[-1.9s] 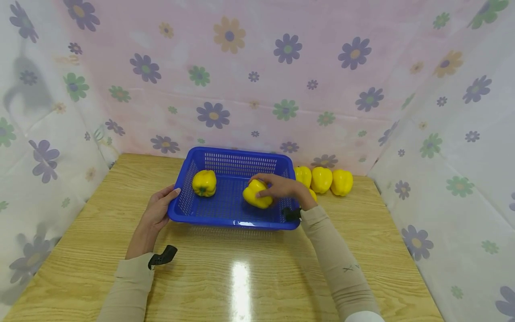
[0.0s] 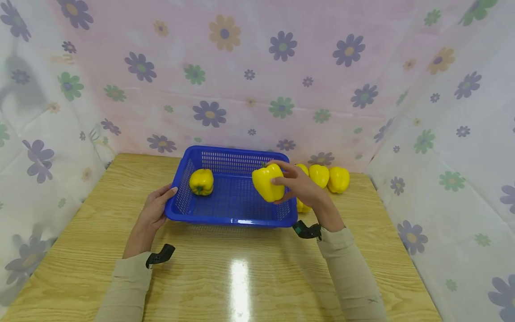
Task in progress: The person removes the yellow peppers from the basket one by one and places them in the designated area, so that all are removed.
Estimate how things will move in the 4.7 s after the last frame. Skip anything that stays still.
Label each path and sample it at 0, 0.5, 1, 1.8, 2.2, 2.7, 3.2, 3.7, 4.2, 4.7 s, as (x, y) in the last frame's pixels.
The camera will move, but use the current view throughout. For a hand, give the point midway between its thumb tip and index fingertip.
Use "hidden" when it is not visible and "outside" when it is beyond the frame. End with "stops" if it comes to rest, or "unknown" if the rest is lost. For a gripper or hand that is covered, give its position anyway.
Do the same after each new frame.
yellow bell pepper: (268, 182) (278, 189) (289, 199) (312, 210) (325, 220) (331, 220) (330, 213) (330, 206) (325, 201) (324, 198)
right hand: (273, 173) (283, 179) (295, 189) (321, 201) (333, 209) (339, 211) (339, 204) (339, 197) (335, 192) (334, 189)

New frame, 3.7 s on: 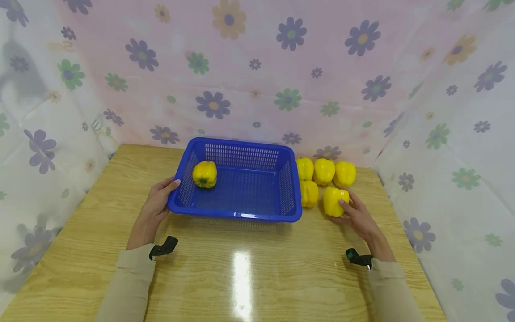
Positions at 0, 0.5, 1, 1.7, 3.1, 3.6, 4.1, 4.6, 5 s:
yellow bell pepper: (336, 202) (331, 197) stops
right hand: (345, 194) (341, 188) (340, 185) (338, 186) (321, 181) (276, 185) (244, 165) (224, 166) (218, 171)

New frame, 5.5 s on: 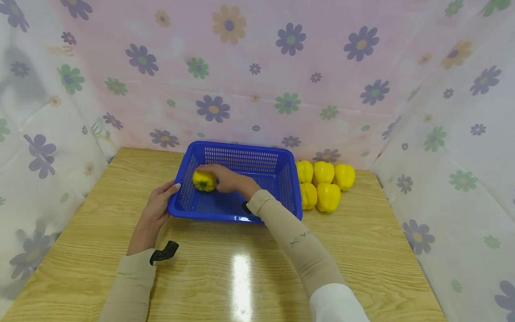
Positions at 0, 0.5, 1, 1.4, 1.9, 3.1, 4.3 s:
yellow bell pepper: (204, 180) (207, 187) (215, 185) (221, 184) (225, 187) (228, 187) (230, 182)
right hand: (211, 176) (209, 186) (215, 183) (220, 181) (224, 185) (227, 184) (229, 177)

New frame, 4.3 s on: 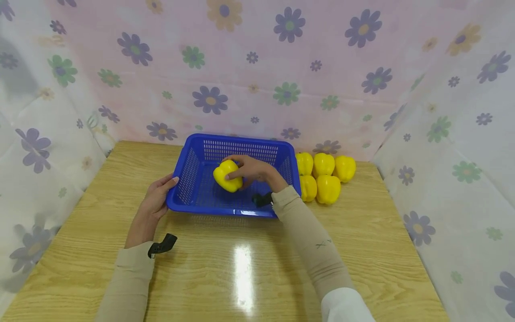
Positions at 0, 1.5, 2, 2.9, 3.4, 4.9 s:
yellow bell pepper: (229, 176) (252, 176) (260, 184) (277, 194) (297, 201) (350, 215)
right hand: (227, 171) (255, 169) (265, 175) (284, 185) (306, 193) (361, 208)

